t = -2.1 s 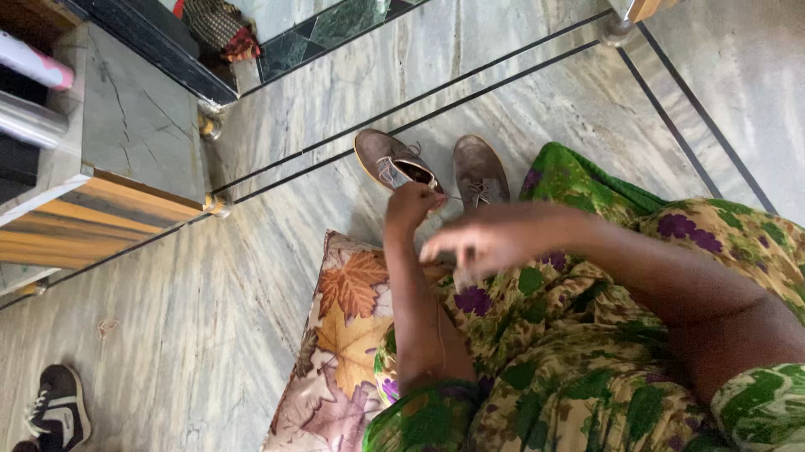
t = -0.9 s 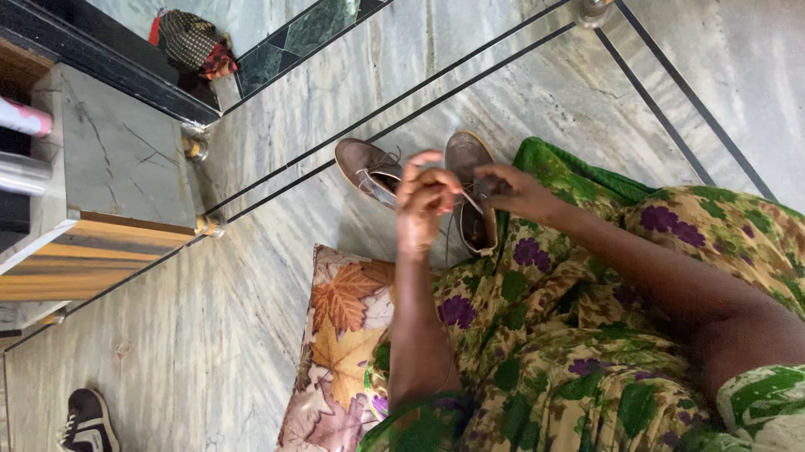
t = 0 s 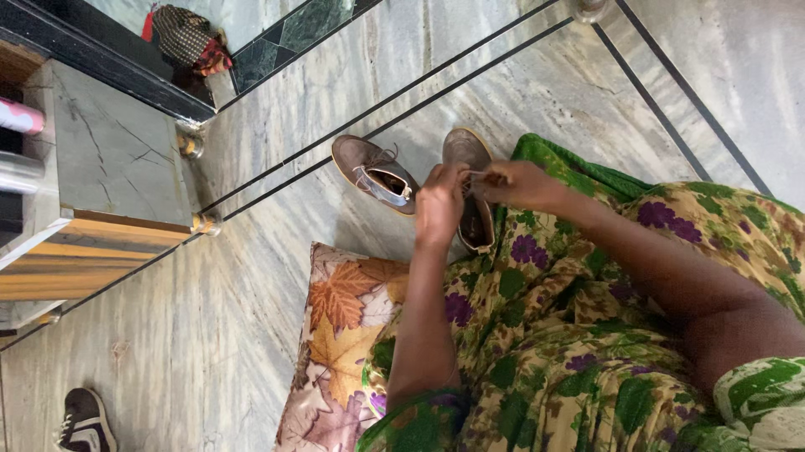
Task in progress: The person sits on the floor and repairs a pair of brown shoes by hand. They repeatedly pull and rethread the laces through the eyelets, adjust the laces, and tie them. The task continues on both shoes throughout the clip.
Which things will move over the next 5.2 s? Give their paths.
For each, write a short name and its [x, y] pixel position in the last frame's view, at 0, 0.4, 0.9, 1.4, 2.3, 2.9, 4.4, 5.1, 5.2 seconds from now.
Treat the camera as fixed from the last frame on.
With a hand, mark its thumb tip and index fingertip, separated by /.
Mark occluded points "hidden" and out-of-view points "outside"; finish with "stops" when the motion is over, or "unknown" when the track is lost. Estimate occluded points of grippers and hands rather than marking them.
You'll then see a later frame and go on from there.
brown shoelace: [473, 175] [467, 188] [465, 186] [468, 186] [475, 163] [474, 157] [449, 180] [458, 187] [465, 187]
left hand: [457, 175]/[461, 165] [473, 193]/[478, 191] [475, 199]/[472, 201] [473, 201]/[469, 201] [467, 195]/[457, 198] [451, 206]/[449, 206] [458, 196]/[454, 195] stops
right hand: [482, 194]/[481, 185] [496, 201]/[496, 203] [491, 198]/[493, 199] [490, 198]/[487, 200] [489, 71]/[485, 82] [506, 24]/[501, 36] [428, 144]/[426, 149] [447, 167]/[446, 169] [461, 167]/[461, 169]

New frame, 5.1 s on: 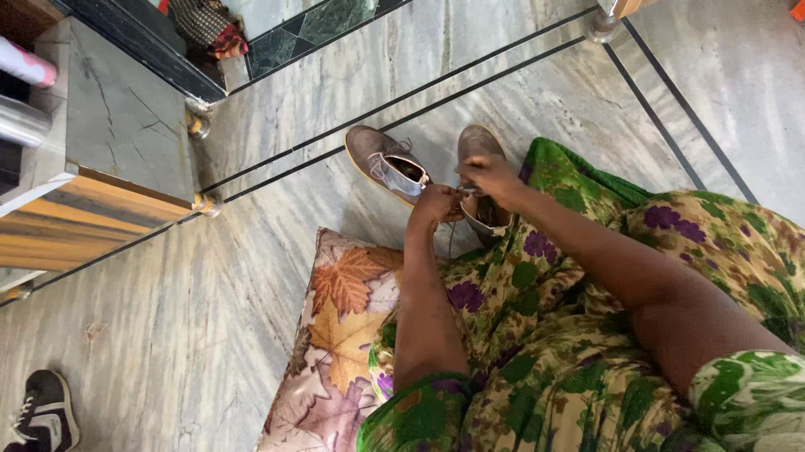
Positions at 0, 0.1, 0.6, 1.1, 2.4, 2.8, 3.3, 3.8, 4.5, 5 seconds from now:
brown shoelace: [468, 190] [475, 190] [479, 183] [544, 134] [458, 188] [462, 177] [446, 183] [456, 200] [465, 184] [445, 198]
left hand: [464, 193]/[464, 199] [463, 194]/[462, 201] [461, 192]/[459, 200] [462, 191]/[458, 201] [451, 175]/[452, 180] [443, 174]/[449, 170] [476, 184]/[468, 169] [445, 170]/[455, 180] [462, 193]/[462, 184] [417, 203]/[416, 214]
right hand: [460, 169]/[458, 171] [473, 170]/[472, 172] [488, 187]/[487, 184] [596, 57]/[596, 44] [466, 189]/[462, 176] [453, 140]/[447, 146] [424, 159]/[413, 151] [479, 196]/[473, 190] [480, 192]/[483, 175] [495, 204]/[499, 194]

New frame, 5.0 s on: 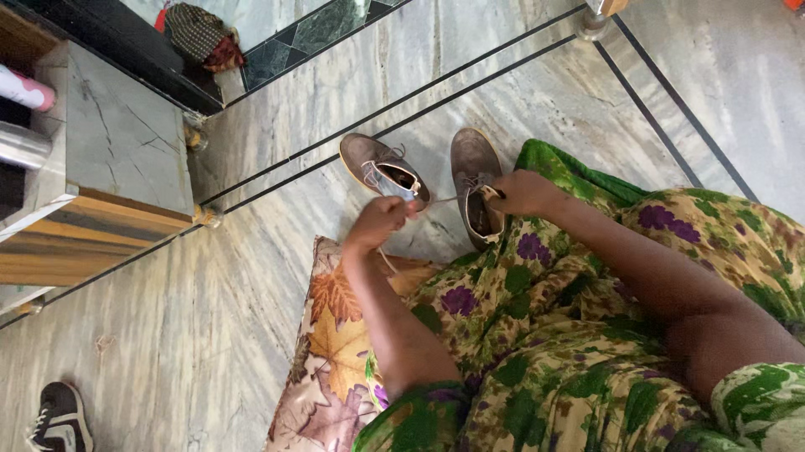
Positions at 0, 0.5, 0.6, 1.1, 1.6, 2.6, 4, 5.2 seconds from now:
brown shoelace: [440, 201] [407, 198] [413, 197] [383, 213] [475, 185] [480, 185] [520, 150] [466, 196]
left hand: [412, 207]/[412, 218] [294, 202]/[319, 202] [300, 202]/[329, 184] [254, 227]/[236, 215] [471, 182]/[472, 175] [480, 191]/[479, 190] [454, 176]/[451, 174] [440, 200]/[442, 203]
right hand: [492, 204]/[497, 193] [487, 201]/[488, 180] [488, 199]/[488, 182] [484, 196]/[490, 187] [491, 192]/[491, 196] [493, 192]/[490, 196] [580, 83]/[572, 94] [508, 189]/[500, 187]

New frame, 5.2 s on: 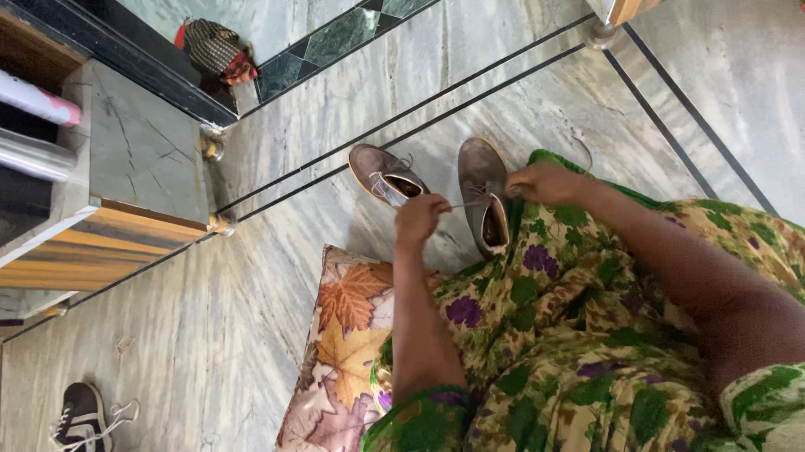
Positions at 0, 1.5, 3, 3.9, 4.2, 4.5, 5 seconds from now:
brown shoelace: [475, 201] [480, 200] [492, 195] [494, 197] [488, 198] stops
left hand: [449, 205]/[451, 208] [471, 188]/[473, 186] [476, 208]/[473, 198] [482, 208]/[475, 207] [472, 198]/[470, 203] [457, 209]/[454, 216] [449, 191]/[445, 202]
right hand: [517, 194]/[510, 192] [474, 193]/[463, 187] [507, 194]/[505, 198] [507, 188]/[503, 191] [507, 187]/[504, 189] [508, 197]/[507, 200] [500, 170]/[507, 181]

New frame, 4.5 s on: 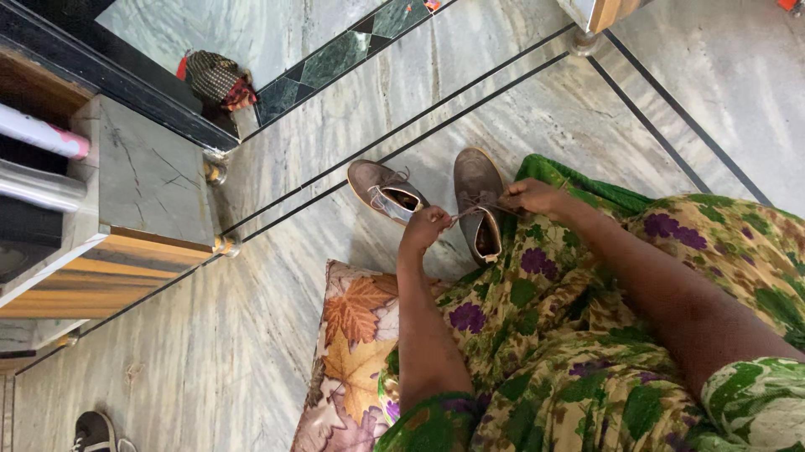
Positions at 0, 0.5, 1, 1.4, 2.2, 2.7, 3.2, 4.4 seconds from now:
brown suede shoe: [479, 203] [479, 203] [470, 206] [465, 203] [459, 216] [486, 169] [545, 107] [545, 107]
brown suede shoe: [387, 193] [387, 193] [387, 193] [387, 193] [387, 193] [388, 205] [394, 197] [454, 231]
brown shoelace: [479, 207] [474, 204] [467, 214] [537, 98] stops
brown shoelace: [380, 188] [380, 188] [380, 188] [380, 188] [380, 188] [380, 188] [380, 188] [448, 229]
left hand: [451, 213]/[449, 220] [443, 196]/[439, 207] [434, 215]/[438, 221] [441, 225]/[440, 233] [432, 243]/[431, 243] [423, 235]/[422, 232] [416, 229]/[418, 225] [438, 221]/[442, 218]
right hand: [501, 200]/[500, 202] [491, 174]/[499, 184] [485, 200]/[488, 200] [488, 233]/[484, 211] [457, 263]/[469, 221] [505, 174]/[507, 157] [444, 201]/[431, 189] [466, 240]/[458, 231]

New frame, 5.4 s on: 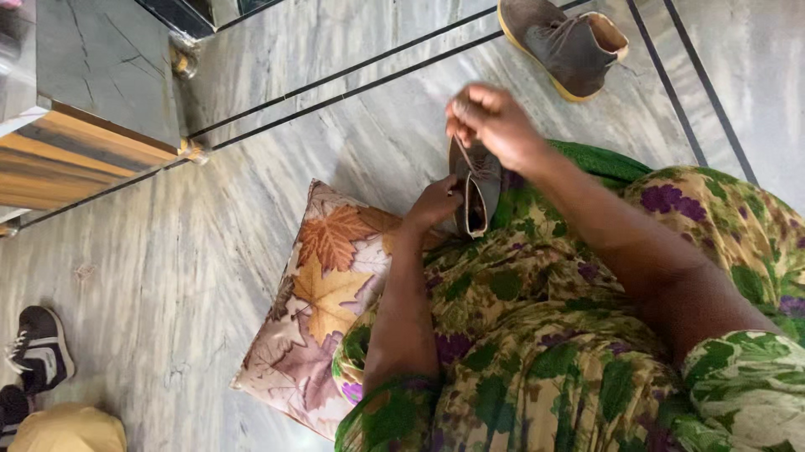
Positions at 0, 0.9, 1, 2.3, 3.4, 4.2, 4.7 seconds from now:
brown suede shoe: [474, 182] [477, 172] [476, 170] [479, 165] [492, 161] [470, 173] [475, 168]
brown shoelace: [465, 153] [477, 140] [511, 156] [481, 165] [511, 136] [500, 113] [485, 133]
left hand: [458, 196]/[458, 180] [454, 176]/[452, 162] [461, 179]/[453, 164] [469, 192]/[465, 178] [476, 189]/[463, 188] [461, 186]/[454, 176] [469, 186]/[466, 179]
right hand: [459, 106]/[453, 117] [494, 151]/[490, 156] [521, 112]/[513, 120] [502, 183]/[495, 173] [633, 32]/[603, 44] [530, 76]/[541, 55] [507, 181]/[493, 147]

